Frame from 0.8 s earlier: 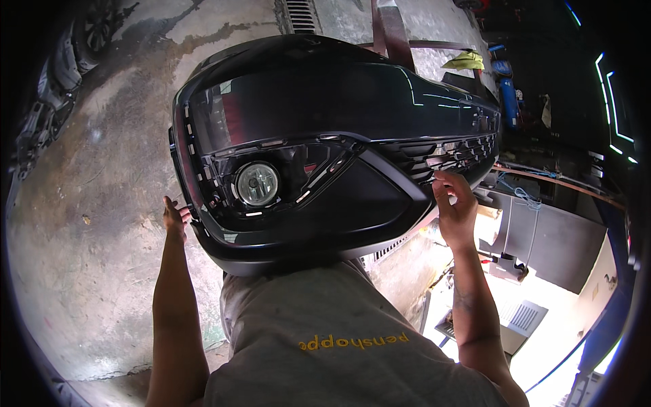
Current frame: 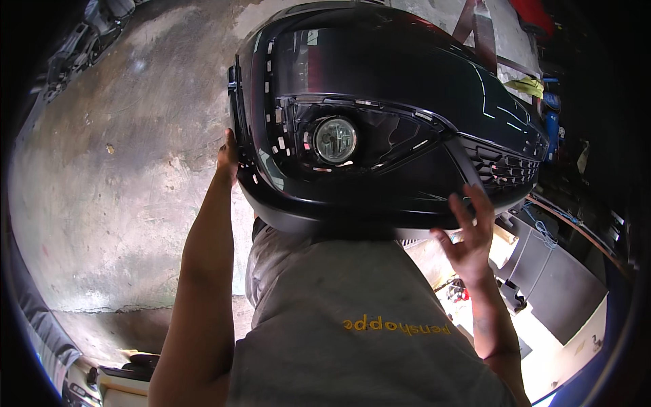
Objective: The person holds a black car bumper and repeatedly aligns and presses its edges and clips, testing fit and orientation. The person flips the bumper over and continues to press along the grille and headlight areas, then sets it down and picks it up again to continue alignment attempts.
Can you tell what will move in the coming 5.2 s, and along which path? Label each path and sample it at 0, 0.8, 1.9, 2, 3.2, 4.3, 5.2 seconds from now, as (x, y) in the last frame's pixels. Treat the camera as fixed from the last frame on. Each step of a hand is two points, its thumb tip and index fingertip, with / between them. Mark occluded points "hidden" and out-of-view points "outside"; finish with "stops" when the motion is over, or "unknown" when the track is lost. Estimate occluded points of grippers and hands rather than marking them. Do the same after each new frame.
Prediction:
black car bumper: (384, 122) (376, 117) (362, 112) (361, 111) (362, 112) (374, 122) (336, 5)
left hand: (228, 129)/(244, 142) (226, 134)/(249, 147) (242, 149)/(255, 159) (243, 147)/(255, 157) (236, 114)/(249, 130) (235, 135)/(250, 150) (218, 136)/(232, 148)
right hand: (434, 224)/(450, 199) (387, 235)/(401, 223) (321, 225)/(341, 168) (321, 225)/(341, 168) (315, 221)/(330, 174) (337, 235)/(340, 202) (272, 230)/(279, 214)

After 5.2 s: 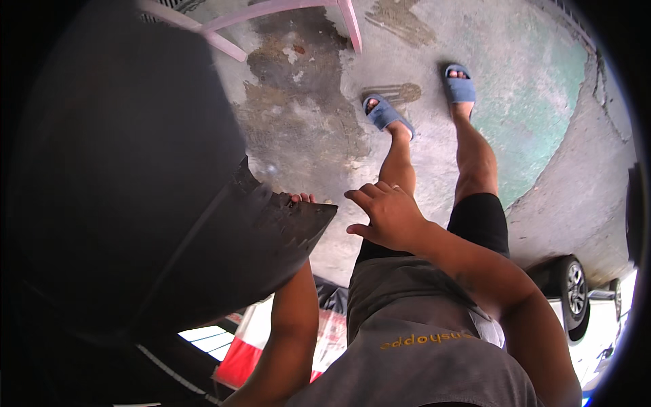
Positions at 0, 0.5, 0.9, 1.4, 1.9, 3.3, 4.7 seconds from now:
black car bumper: (142, 193) (194, 217) (197, 212) (209, 201) (203, 205) (123, 181) (146, 48)
left hand: (274, 205)/(288, 194) (279, 205)/(289, 194) (284, 205)/(292, 194) (283, 204)/(292, 191) (284, 206)/(294, 193) (274, 197)/(287, 186) (357, 242)/(362, 243)
right hand: (355, 226)/(354, 197) (351, 202)/(352, 184) (338, 207)/(337, 201) (333, 238)/(330, 232) (364, 275)/(328, 241) (370, 236)/(348, 207) (466, 199)/(480, 176)

